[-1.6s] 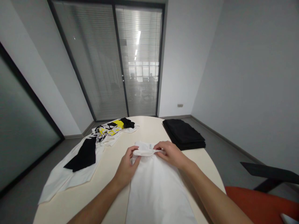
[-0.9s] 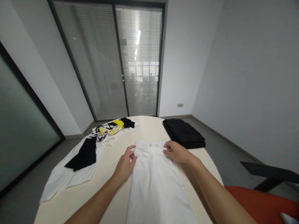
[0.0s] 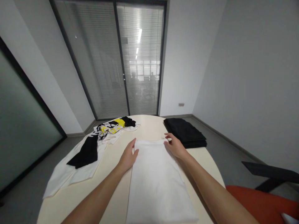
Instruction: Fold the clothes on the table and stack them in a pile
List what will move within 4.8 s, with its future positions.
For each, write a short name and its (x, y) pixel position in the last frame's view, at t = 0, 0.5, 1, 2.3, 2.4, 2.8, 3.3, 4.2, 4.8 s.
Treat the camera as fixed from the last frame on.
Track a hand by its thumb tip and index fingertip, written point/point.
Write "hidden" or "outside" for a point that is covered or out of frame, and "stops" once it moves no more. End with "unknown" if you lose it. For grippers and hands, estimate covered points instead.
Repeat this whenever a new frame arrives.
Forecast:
left hand: (137, 148)/(136, 138) (136, 152)/(136, 145) (137, 152)/(137, 143) (139, 147)/(139, 144) (139, 146)/(140, 142) (141, 149)/(145, 142) (138, 147)/(140, 146) (136, 145)/(135, 138) (148, 154)/(148, 145)
right hand: (167, 141)/(165, 135) (165, 148)/(166, 140) (164, 149)/(164, 142) (164, 150)/(168, 145) (165, 148)/(167, 142) (162, 150)/(160, 145) (165, 149)/(164, 146) (168, 144)/(164, 137) (155, 152)/(155, 143)

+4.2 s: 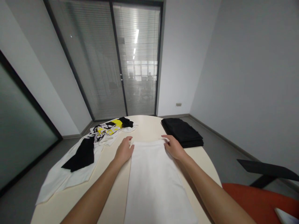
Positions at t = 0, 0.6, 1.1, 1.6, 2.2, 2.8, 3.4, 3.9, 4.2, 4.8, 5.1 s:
folded white T-shirt: (155, 180) (155, 178) (155, 166) (152, 151) (152, 144) (151, 144) (152, 144) (152, 145) (152, 145) (152, 146) (152, 154)
left hand: (133, 146)/(133, 138) (145, 154)/(145, 145) (154, 164)/(153, 151) (148, 162)/(147, 150) (141, 161)/(142, 149) (134, 157)/(134, 152) (136, 157)/(134, 151) (133, 160)/(136, 157) (137, 163)/(139, 163) (135, 162)/(137, 164) (131, 172)/(134, 174)
right hand: (166, 143)/(162, 137) (153, 152)/(152, 143) (157, 149)/(157, 146) (155, 146)/(157, 139) (155, 148)/(156, 140) (166, 162)/(166, 151) (169, 160)/(163, 149) (168, 162)/(164, 157) (165, 169)/(162, 164) (169, 168)/(167, 167) (167, 180)/(166, 179)

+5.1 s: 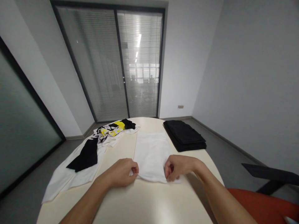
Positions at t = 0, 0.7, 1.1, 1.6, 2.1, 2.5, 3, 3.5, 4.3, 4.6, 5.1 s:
folded white T-shirt: (154, 156) (154, 175) (155, 180) (156, 185) (155, 185) (156, 184) (155, 184) (156, 182) (152, 179) (148, 161) (149, 165)
left hand: (134, 174)/(137, 175) (147, 181)/(150, 174) (147, 185)/(152, 169) (136, 156)/(137, 147) (134, 155)/(132, 144) (133, 155)/(134, 147) (134, 152)/(136, 150) (134, 148)/(133, 144) (130, 150)/(133, 146) (130, 146)/(133, 143) (132, 160)/(135, 157)
right hand: (170, 183)/(169, 181) (156, 165)/(156, 163) (158, 169)/(153, 159) (162, 151)/(160, 146) (163, 147)/(163, 145) (163, 147)/(162, 146) (164, 146)/(162, 144) (162, 145)/(162, 143) (162, 143)/(160, 142) (161, 142)/(160, 142) (168, 156)/(165, 156)

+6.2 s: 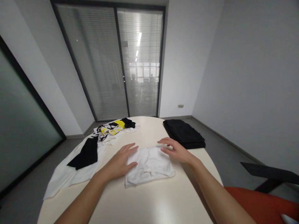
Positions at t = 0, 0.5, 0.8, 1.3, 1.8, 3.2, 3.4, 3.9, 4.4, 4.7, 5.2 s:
folded white T-shirt: (149, 166) (149, 166) (150, 165) (151, 163) (151, 165) (158, 163) (158, 160) (171, 132) (183, 126) stops
left hand: (135, 162)/(138, 149) (138, 172)/(141, 152) (140, 180)/(151, 167) (144, 171)/(150, 159) (136, 159)/(138, 157) (150, 177)/(154, 160) (145, 166)/(147, 153) (139, 160)/(139, 150) (139, 159)/(139, 150) (139, 159)/(138, 150) (124, 148)/(122, 141)
right hand: (162, 150)/(158, 146) (161, 149)/(158, 146) (162, 148)/(161, 148) (161, 146)/(161, 141) (167, 153)/(170, 154) (161, 148)/(162, 145) (162, 145)/(161, 141) (168, 120)/(166, 117) (183, 118)/(184, 116) (181, 119)/(183, 117) (174, 119)/(175, 120)

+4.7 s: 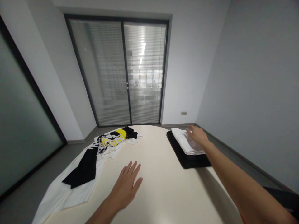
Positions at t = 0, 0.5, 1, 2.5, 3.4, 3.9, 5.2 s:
black T-shirt with yellow and white print: (101, 147) (101, 147) (99, 149) (132, 173) (130, 173) (140, 169) (143, 168)
left hand: (141, 179)/(140, 166) (124, 165)/(123, 156) (88, 159)/(88, 154) (127, 167)/(121, 175) (101, 156)/(103, 157) (121, 164)/(125, 154) (133, 183)/(136, 169)
right hand: (187, 131)/(189, 129) (180, 132)/(180, 132) (162, 153)/(161, 154) (156, 185)/(152, 182) (160, 164)/(160, 166) (160, 166)/(157, 161) (172, 162)/(162, 159)

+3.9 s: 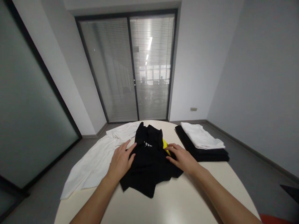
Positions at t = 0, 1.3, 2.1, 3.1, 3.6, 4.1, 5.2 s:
black T-shirt with yellow and white print: (149, 160) (152, 159) (153, 148) (157, 157) (157, 164) (157, 160) (158, 174)
left hand: (131, 153)/(134, 145) (142, 171)/(145, 159) (129, 150)/(129, 151) (132, 158)/(130, 165) (148, 183)/(152, 167) (147, 171)/(151, 169) (152, 188)/(153, 164)
right hand: (169, 157)/(165, 152) (181, 154)/(170, 151) (184, 150)/(183, 145) (201, 140)/(202, 146) (181, 157)/(178, 155) (184, 152)/(175, 152) (169, 161)/(167, 150)

